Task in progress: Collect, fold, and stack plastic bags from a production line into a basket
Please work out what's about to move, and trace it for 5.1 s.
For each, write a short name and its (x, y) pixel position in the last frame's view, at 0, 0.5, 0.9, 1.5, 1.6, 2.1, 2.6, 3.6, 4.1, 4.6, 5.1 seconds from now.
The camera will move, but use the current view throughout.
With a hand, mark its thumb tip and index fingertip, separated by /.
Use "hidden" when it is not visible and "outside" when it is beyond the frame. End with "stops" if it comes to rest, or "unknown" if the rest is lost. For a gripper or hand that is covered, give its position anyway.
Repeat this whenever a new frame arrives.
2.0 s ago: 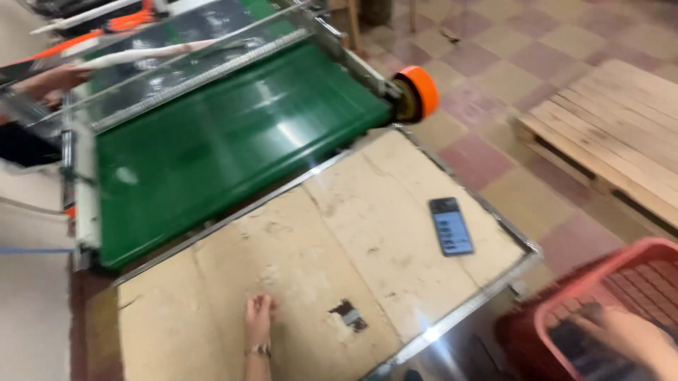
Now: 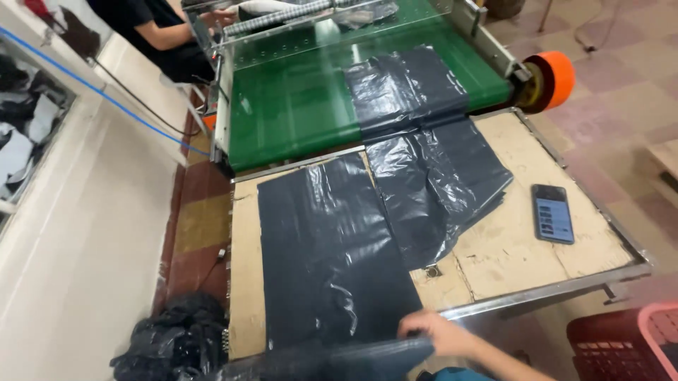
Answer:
black plastic bag bundle: (331, 270) (325, 230) (305, 233) (300, 225) (302, 220) (314, 217) (318, 257) (333, 265) (351, 279) (309, 275) (291, 273)
black plastic bag bundle: (424, 148) (424, 148) (424, 148) (424, 148) (424, 148) (424, 148) (424, 148) (424, 148) (424, 148) (420, 141) (435, 117)
right hand: (403, 342)/(401, 335) (382, 221)/(399, 218) (398, 268)/(404, 265) (397, 269)/(414, 255) (391, 242)/(403, 230) (348, 182)/(348, 158) (381, 256)/(375, 256) (315, 322)/(316, 283) (373, 302)/(367, 305) (484, 202)/(489, 200) (494, 159)/(502, 163)

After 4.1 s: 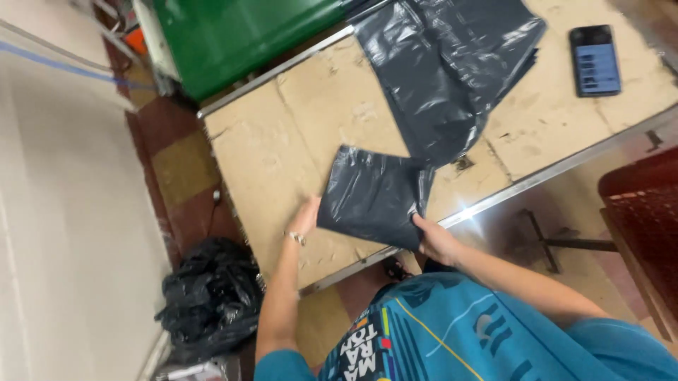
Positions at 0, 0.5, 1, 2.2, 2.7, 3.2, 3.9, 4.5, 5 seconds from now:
black plastic bag bundle: (376, 197) (329, 202) (309, 200) stops
black plastic bag bundle: (445, 58) (429, 13) outside (579, 135) (496, 98) (437, 78) (437, 70) (452, 121) (452, 125)
left hand: (315, 193)/(322, 196) (291, 204)/(279, 204) (410, 127)/(398, 122) (504, 264)/(499, 254) (347, 114)/(349, 114) (363, 94)/(357, 103) (416, 61)/(427, 63) (371, 115)/(359, 115) (438, 171)/(412, 139)
right hand: (407, 215)/(399, 219) (517, 72)/(521, 68) (528, 9)/(538, 13) outside/(664, 115) (637, 30)/(636, 18) (473, 11)/(482, 8) outside (555, 111)/(536, 109) (476, 111)/(474, 85)

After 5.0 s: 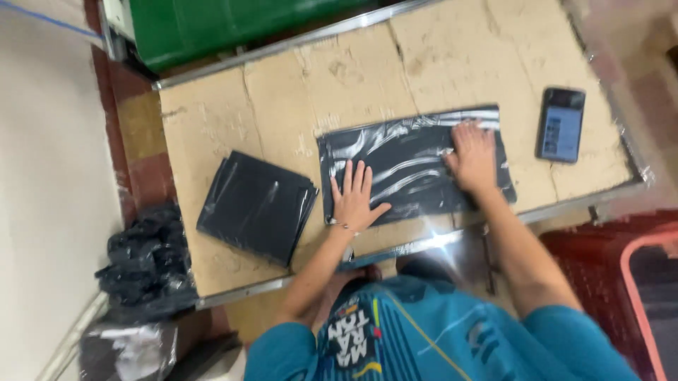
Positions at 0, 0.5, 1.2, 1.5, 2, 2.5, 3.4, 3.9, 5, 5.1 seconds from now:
black plastic bag bundle: (256, 207) (256, 207) (256, 207) (256, 207) (256, 207) (265, 220) (643, 322) (659, 355) (647, 324) (647, 324)
black plastic bag bundle: (413, 166) (446, 182) (478, 164) (520, 185) (251, 205) (262, 218) outside (676, 369) outside outside
left hand: (391, 208)/(373, 170) (437, 187)/(433, 195) (443, 137)/(431, 131) (434, 175)/(430, 177) (211, 197)/(196, 196) (233, 193)/(218, 187) (626, 306)/(612, 259) (675, 349)/(674, 324) outside outside/(646, 363)
right hand: (442, 155)/(445, 128) (436, 243)/(424, 224) (504, 202)/(494, 209) (499, 173)/(496, 154) (283, 218)/(284, 205) (286, 207)/(306, 182) outside (671, 378)/(664, 376) outside outside

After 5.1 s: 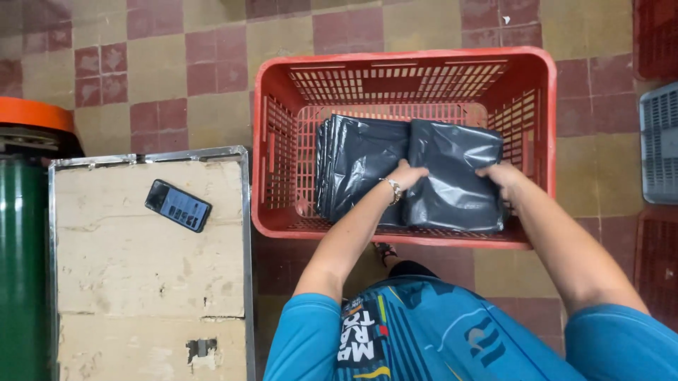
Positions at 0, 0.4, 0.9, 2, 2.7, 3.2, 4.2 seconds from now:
black plastic bag bundle: (453, 176) (452, 177) (438, 176) hidden hidden hidden hidden
black plastic bag bundle: hidden hidden hidden outside outside outside (122, 268)
left hand: (428, 170)/(411, 165) (376, 177)/(375, 162) (349, 183)/(346, 158) outside outside outside outside
right hand: (471, 172)/(478, 166) (466, 168)/(475, 159) (457, 163)/(464, 160) (102, 323)/(110, 317) (13, 313)/(60, 295) (111, 344)/(116, 343) outside

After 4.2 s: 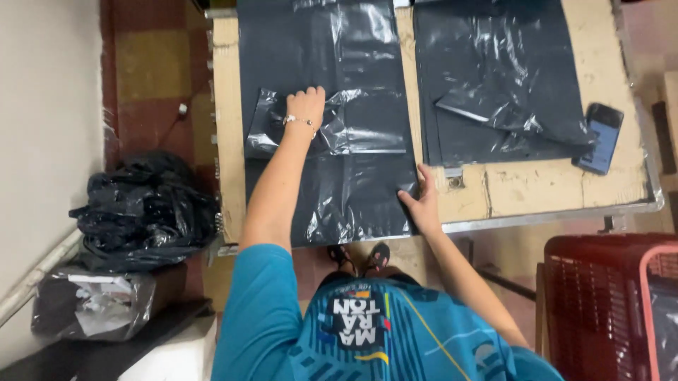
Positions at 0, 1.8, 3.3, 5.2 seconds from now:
black plastic bag bundle: (326, 122) (356, 221) (344, 121) (369, 179)
right hand: (399, 192)/(419, 164) (542, 286)/(529, 274) (406, 94)/(407, 86) (399, 205)/(388, 219)

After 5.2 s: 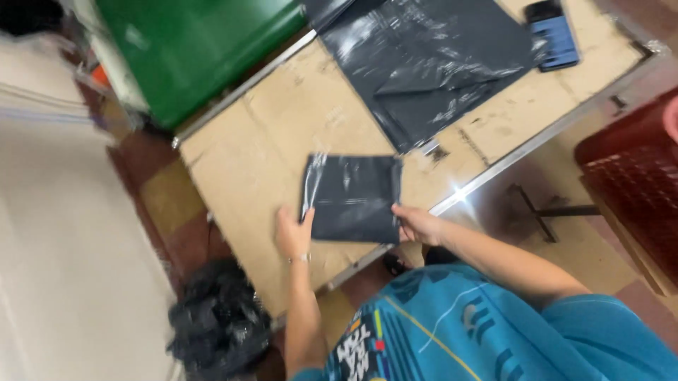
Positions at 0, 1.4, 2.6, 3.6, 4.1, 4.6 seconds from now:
black plastic bag bundle: (353, 198) (299, 213) stops
black plastic bag bundle: (424, 58) (402, 21) (445, 75) (395, 88) (396, 87) (423, 119)
left hand: (310, 210)/(296, 210) (464, 135)/(435, 113) (301, 69)/(318, 61) (335, 110)/(320, 113) (378, 75)/(376, 73) (328, 124)/(332, 125)
right hand: (393, 205)/(391, 222) (492, 42)/(499, 25) outside outside (400, 5)/outside (506, 89)/(494, 89)

